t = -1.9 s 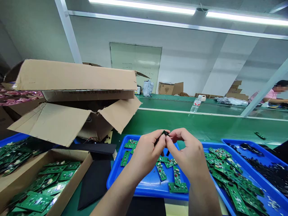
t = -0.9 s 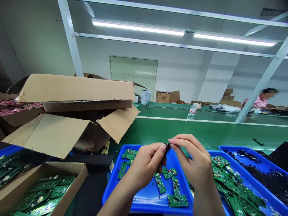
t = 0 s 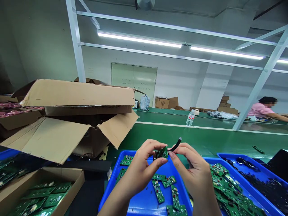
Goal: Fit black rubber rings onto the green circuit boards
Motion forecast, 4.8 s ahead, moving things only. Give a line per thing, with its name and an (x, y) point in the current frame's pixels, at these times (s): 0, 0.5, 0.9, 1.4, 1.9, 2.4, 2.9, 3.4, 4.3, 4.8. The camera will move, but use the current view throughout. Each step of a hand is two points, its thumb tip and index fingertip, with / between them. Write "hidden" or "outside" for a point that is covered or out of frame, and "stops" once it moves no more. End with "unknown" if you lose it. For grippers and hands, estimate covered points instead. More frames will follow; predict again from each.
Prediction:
green circuit board: (161, 154) (159, 148) (159, 149) (162, 155) (162, 148) (161, 146) (163, 143) (167, 148) (162, 157) (165, 157)
short black rubber band: (176, 145) (168, 154) (171, 163) (174, 169) (166, 162) (166, 153) (165, 146) (169, 158) (170, 146) (174, 147)
left hand: (166, 159)/(168, 149) (159, 153)/(164, 142) (159, 153)/(165, 143) (167, 163)/(168, 147) (165, 154)/(165, 141) (164, 150)/(163, 138) (167, 149)/(164, 139) (169, 152)/(170, 142) (168, 146)/(171, 159) (168, 157)/(174, 154)
right hand: (172, 153)/(170, 158) (178, 153)/(169, 164) (168, 160)/(165, 172) (166, 159)/(169, 173) (170, 157)/(169, 154) (167, 156)/(163, 151) (169, 151)/(164, 150) (174, 149)/(171, 151) (175, 148)/(169, 149) (183, 148)/(175, 140)

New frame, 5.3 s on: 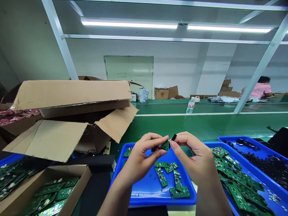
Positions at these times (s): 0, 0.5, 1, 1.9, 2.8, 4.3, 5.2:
green circuit board: (162, 146) (161, 143) (160, 140) (163, 143) (158, 141) hidden hidden
short black rubber band: (174, 138) (173, 142) (166, 142) (166, 147) (156, 151) hidden hidden
left hand: (167, 151)/(171, 138) (166, 148)/(168, 137) (160, 145)/(164, 135) (164, 149)/(164, 133) (159, 141)/(165, 133) (161, 138)/(161, 132) (152, 141)/(156, 132)
right hand: (173, 142)/(173, 149) (173, 146)/(171, 150) (167, 145)/(164, 151) (164, 149)/(166, 154) (167, 137)/(171, 128) (196, 151)/(197, 152) (194, 172)/(196, 170)

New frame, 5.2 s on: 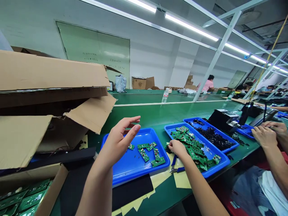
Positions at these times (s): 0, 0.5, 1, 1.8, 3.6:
left hand: (140, 125)/(141, 119) (138, 127)/(140, 120) (104, 194)/(115, 182) (104, 203)/(100, 199) unknown

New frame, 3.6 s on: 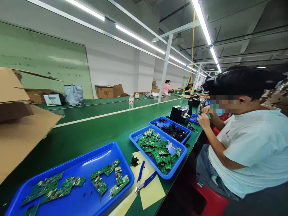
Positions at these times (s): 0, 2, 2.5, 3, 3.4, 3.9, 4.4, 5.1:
green circuit board: (31, 211) (31, 211) (31, 211) (34, 195) (38, 179) (73, 163) (76, 161) (71, 165)
long black rubber band: hidden hidden hidden (118, 168) (97, 186) (79, 193) (75, 201) (81, 197)

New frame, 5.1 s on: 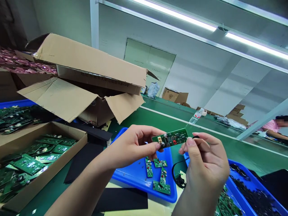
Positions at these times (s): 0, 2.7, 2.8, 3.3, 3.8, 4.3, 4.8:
green circuit board: (171, 139) (151, 132) (148, 130) (155, 136) (156, 134) (159, 140) (159, 144)
long black rubber band: (175, 167) hidden (161, 170) (169, 159) (162, 139) (164, 140) (171, 146)
left hand: (163, 148)/(170, 141) (161, 141)/(159, 140) (161, 135)/(157, 138) (162, 131)/(158, 141) (157, 132)/(164, 132) (160, 135)/(169, 133) (162, 134)/(172, 137)

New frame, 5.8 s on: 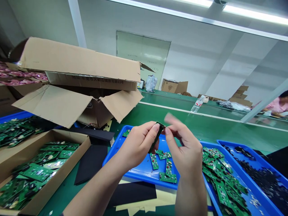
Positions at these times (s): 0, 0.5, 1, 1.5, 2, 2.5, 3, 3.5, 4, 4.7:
green circuit board: (157, 136) (160, 141) (158, 133) (143, 119) (157, 132) (158, 130) (154, 128) (157, 135) (154, 135) (145, 127)
long black rubber band: (165, 129) (168, 135) (179, 141) (151, 114) (167, 118) (170, 123) (174, 132) (165, 150) (170, 148) (147, 170)
left hand: (160, 126)/(158, 145) (165, 132)/(157, 151) (159, 131)/(168, 135) (145, 121)/(150, 111) (159, 139)/(170, 122) (158, 137)/(168, 123) (152, 134)/(166, 120) (151, 137)/(169, 128) (149, 140)/(164, 124) (142, 134)/(153, 115)
right hand: (168, 131)/(164, 119) (173, 131)/(168, 134) (195, 131)/(202, 118) (234, 134)/(253, 128) (167, 132)/(166, 131) (167, 136)/(165, 138) (206, 140)/(201, 139) (163, 135)/(162, 123) (171, 138)/(159, 133) (187, 141)/(179, 143)

